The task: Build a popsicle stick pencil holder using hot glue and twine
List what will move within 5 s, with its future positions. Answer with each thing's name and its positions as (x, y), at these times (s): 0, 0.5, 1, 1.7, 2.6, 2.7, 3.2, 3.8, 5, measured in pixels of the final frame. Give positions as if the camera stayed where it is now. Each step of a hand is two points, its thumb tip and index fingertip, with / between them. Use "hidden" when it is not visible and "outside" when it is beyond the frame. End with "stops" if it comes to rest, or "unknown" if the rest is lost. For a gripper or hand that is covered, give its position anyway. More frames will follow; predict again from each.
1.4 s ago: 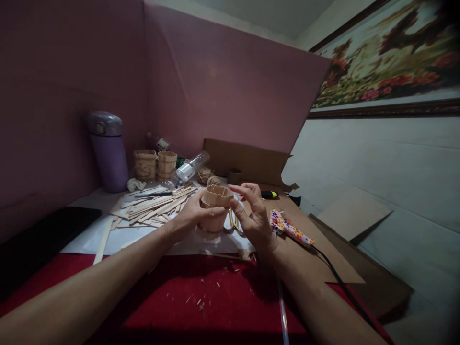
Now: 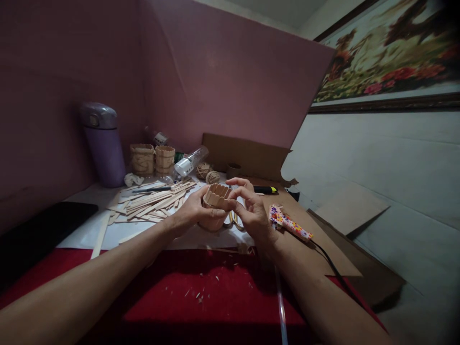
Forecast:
plain popsicle stick holder with twine bands: (216, 206) (204, 183) (207, 189) (207, 189) (209, 188) (209, 187) (220, 194) (218, 197) (217, 199)
left hand: (229, 213)/(224, 194) (218, 186)/(205, 170) (195, 175)/(191, 174) (181, 177)/(185, 185) (214, 199)/(211, 180) (218, 200)/(211, 179) (219, 190)/(211, 171) (213, 187)/(208, 174) (210, 181)/(207, 176)
right hand: (227, 199)/(229, 205) (242, 185)/(240, 184) (238, 187)/(242, 192) (238, 193)/(239, 208) (229, 198)/(230, 207) (223, 203)/(226, 195) (212, 215)/(227, 179) (213, 218)/(223, 183) (215, 209)/(216, 185)

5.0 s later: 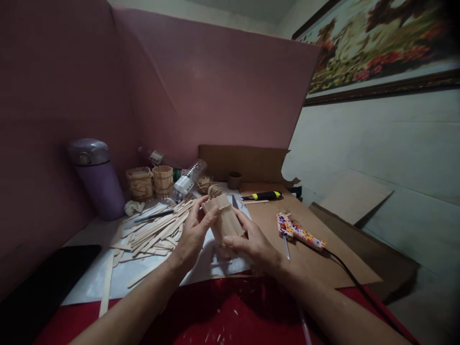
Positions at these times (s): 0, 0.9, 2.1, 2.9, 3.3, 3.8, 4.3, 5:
plain popsicle stick holder with twine bands: (224, 221) (219, 218) (223, 210) (221, 211) (226, 210) (215, 211) (196, 197) (210, 207)
left hand: (215, 206)/(210, 197) (208, 198)/(204, 197) (229, 218)/(225, 200) (229, 219)/(224, 202) (220, 212)/(222, 197) (214, 206)/(211, 199) (210, 206)/(180, 178) (188, 195)/(181, 192)
right hand: (225, 239)/(221, 206) (225, 233)/(218, 212) (239, 215)/(219, 214) (237, 218)/(219, 216) (242, 213)/(221, 218) (238, 210)/(216, 219) (245, 203)/(236, 211) (244, 204)/(242, 211)

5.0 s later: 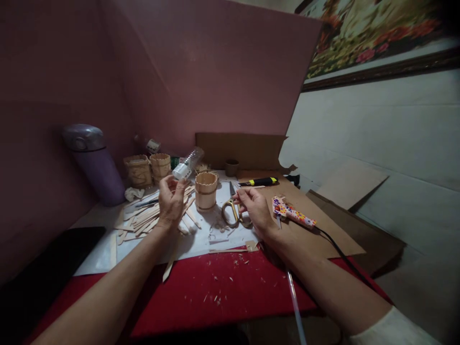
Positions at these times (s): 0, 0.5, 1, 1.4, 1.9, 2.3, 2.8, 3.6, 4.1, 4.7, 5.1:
single wooden popsicle stick: (170, 265) (170, 265) (170, 265) (170, 265) (170, 265) (186, 265) (197, 252) (224, 212) (226, 217) (226, 216) (224, 222)
left hand: (184, 180)/(178, 177) (184, 192)/(181, 196) (185, 205)/(183, 206) (180, 233)/(183, 229) (164, 266)/(172, 283) (179, 296)/(188, 299) (191, 259)/(193, 256) (232, 213)/(230, 222) stops
right hand: (238, 187)/(237, 194) (237, 191)/(237, 205) (227, 206)/(233, 220) (223, 216)/(232, 228) (220, 219)/(227, 230) (219, 221)/(229, 233) (219, 220)/(226, 232) (227, 200)/(231, 205) (226, 199)/(231, 209) stops

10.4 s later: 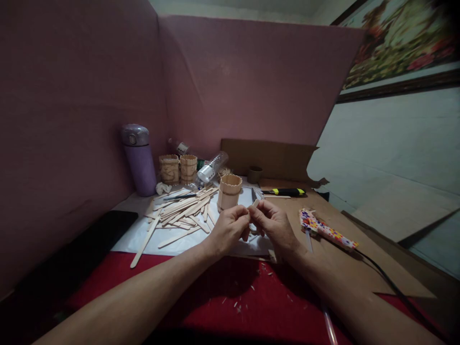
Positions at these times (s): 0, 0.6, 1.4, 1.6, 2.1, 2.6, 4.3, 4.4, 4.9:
single wooden popsicle stick: (249, 215) (251, 214) (255, 221) stops
popsicle stick holder with flower decoration: (170, 169) (170, 169) (170, 169) (170, 169) (166, 153) (196, 118) (177, 150) (173, 147) (179, 116)
left hand: (255, 212)/(250, 226) (254, 219)/(253, 229) (179, 156)/(182, 151) (176, 163)/(179, 159) (170, 152)/(174, 150) (181, 131)/(178, 124) (191, 138)/(195, 140) (190, 138)/(189, 144) (169, 130)/(177, 131)
right hand: (248, 206)/(256, 218) (250, 203)/(255, 218) (255, 197)/(254, 212) stops

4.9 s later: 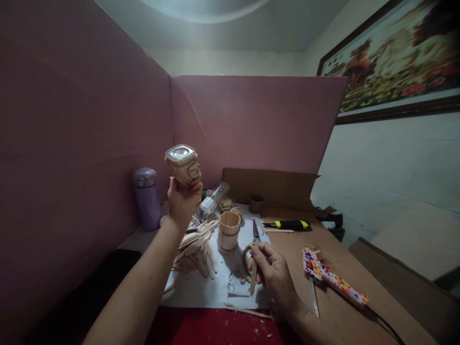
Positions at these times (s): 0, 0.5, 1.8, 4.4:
popsicle stick holder with flower decoration: (184, 166) (189, 167) (195, 213) (195, 166)
left hand: (175, 174)/(182, 177) (182, 178)/(185, 178) (202, 179)/(208, 183) (185, 159)/(184, 164)

